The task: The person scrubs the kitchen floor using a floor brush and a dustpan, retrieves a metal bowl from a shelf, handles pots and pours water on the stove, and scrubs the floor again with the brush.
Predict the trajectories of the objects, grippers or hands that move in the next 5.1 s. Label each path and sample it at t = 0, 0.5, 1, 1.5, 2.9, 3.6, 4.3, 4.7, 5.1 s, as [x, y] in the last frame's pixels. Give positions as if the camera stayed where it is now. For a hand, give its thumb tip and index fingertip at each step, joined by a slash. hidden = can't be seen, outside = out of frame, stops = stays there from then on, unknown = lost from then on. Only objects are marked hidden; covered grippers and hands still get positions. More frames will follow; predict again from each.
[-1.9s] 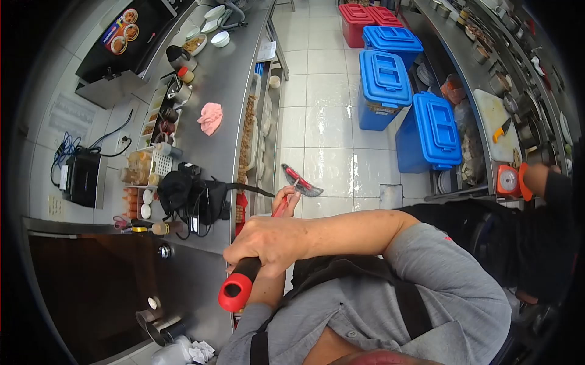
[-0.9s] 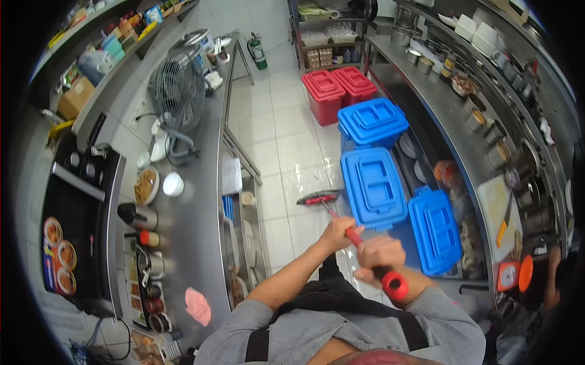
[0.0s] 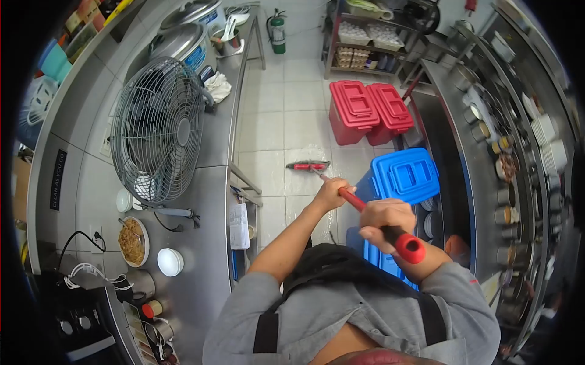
red long-handled floor brush: [347, 195] [369, 108] [327, 51] [285, 56] [324, 8] [356, 5] outside [349, 52] [396, 24]
left hand: [354, 189]/[345, 192] [360, 128]/[351, 128] [311, 80]/[306, 83] [271, 84]/[267, 87] [311, 30]/[309, 32] [366, 24]/[365, 25] [365, 20]/[361, 19] [354, 51]/[352, 50] [400, 30]/[393, 32]
right hand: [359, 230]/[376, 229] [415, 78]/[418, 88] [375, 11]/[372, 10] [302, 21]/[303, 22] outside outside outside [324, 66]/[325, 74] [347, 96]/[336, 104]

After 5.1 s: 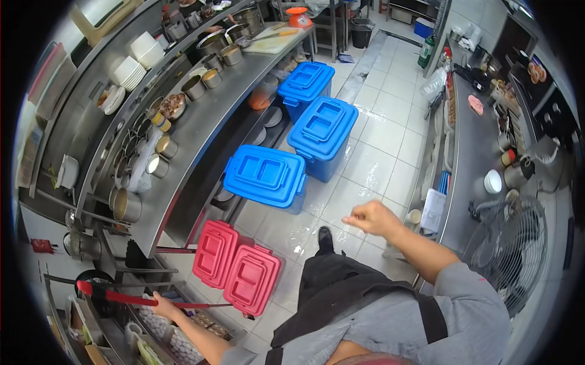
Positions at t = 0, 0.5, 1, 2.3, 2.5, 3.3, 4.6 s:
red long-handled floor brush: [151, 302] [169, 236] [190, 245] [361, 119] [370, 106] [376, 51] outside
left hand: [153, 292]/[162, 298] [176, 236]/[177, 242] [199, 231]/[205, 245] [370, 118]/[367, 123] [375, 107]/[372, 112] [385, 55]/[383, 56] [411, 7]/[410, 6]
right hand: [347, 218]/[358, 221] [431, 179]/[434, 188] [429, 147]/[435, 151] [420, 78]/[425, 83] [412, 46]/[417, 51] [429, 58]/[431, 62] outside

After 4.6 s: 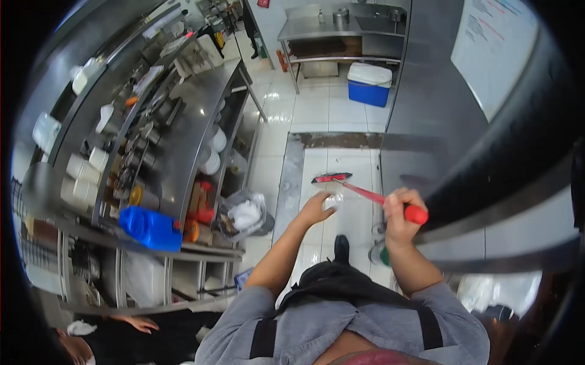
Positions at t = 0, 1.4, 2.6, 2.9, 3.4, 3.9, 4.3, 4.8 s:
red long-handled floor brush: [367, 194] [380, 3] [467, 25] [485, 40] [507, 62] [526, 74] [535, 81] [538, 86]
left hand: [332, 213]/[329, 199] [313, 100]/[308, 105] [381, 68]/[379, 69] [400, 59]/[398, 60] [478, 22]/[478, 23] [513, 14]/[514, 14] unknown
right hand: [389, 195]/[396, 206] outside [480, 18]/[481, 22] [497, 36]/[497, 39] [518, 62]/[517, 63] [536, 75]/[536, 77] [543, 81]/[543, 84] [546, 87]/[546, 89]

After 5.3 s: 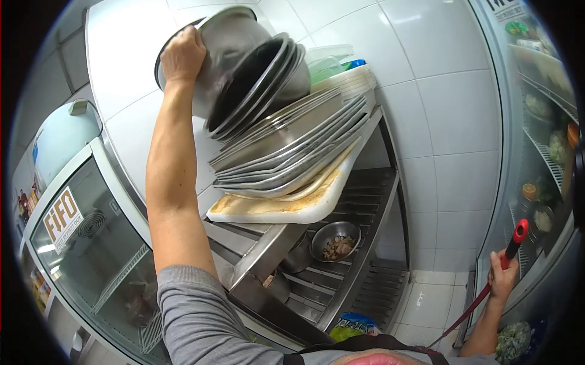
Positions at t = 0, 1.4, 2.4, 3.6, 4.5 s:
red long-handled floor brush: [475, 304] [420, 296] outside hidden hidden
large steel mixing bowl: [218, 53] [129, 159] hidden hidden hidden
left hand: [195, 31]/[191, 37] [59, 167]/[63, 159] unknown
right hand: [494, 254]/[497, 262] [414, 257]/[420, 261] outside unknown

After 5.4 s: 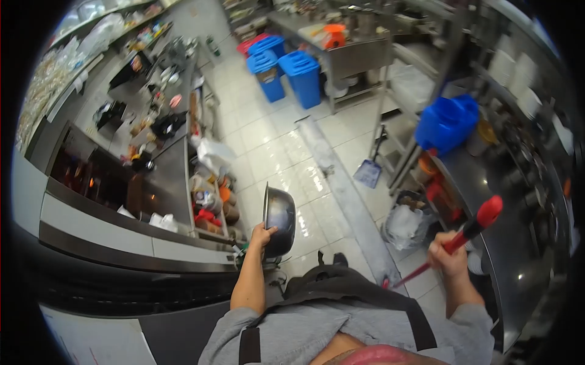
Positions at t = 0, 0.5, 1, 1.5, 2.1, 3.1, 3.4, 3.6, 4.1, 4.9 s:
red long-handled floor brush: [422, 269] [342, 114] [346, 71] [350, 52] [390, 42] [447, 38] [453, 34] [450, 28] [426, 18] [417, 20]
large steel mixing bowl: [278, 220] [256, 190] [256, 127] [281, 98] [359, 55] [420, 31] [418, 29] [411, 29] [397, 21] [373, 10]
left hand: [278, 228]/[276, 224] [258, 193]/[256, 194] [255, 128]/[252, 133] [278, 97]/[277, 98] [349, 51]/[349, 52] [415, 25]/[415, 26] [417, 24]/[416, 25] [411, 24]/[411, 25] [399, 18]/[398, 19] [374, 7]/[373, 8]
right hand: [430, 247]/[439, 259] [348, 52]/[352, 59] [355, 41]/[353, 42] [345, 31]/[344, 34] [387, 24]/[387, 27] [450, 20]/[449, 22] [461, 17]/[460, 19] [454, 11]/[454, 13] outside/[425, 2] [412, 10]/[413, 10]

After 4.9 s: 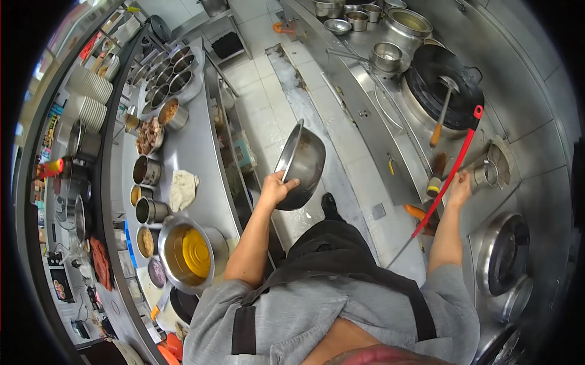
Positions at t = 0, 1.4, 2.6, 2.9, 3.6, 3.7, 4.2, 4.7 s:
large steel mixing bowl: [301, 166] [372, 26] [369, 32] stops
wide-rimmed steel pot: [408, 27] [408, 27] [408, 27] [410, 27] [411, 7] [410, 5] [391, 3] [371, 14]
left hand: [297, 182]/[294, 178] [350, 26]/[352, 24] [371, 3]/[371, 4] [391, 16]/[388, 17] outside outside outside [351, 2]/[351, 3]
right hand: [459, 172]/[465, 171] [396, 25]/[398, 29] [416, 20]/[418, 25] [421, 35]/[423, 40] [431, 13]/[431, 13] [430, 10]/[430, 11] [413, 6]/[412, 5] [392, 14]/[391, 14]

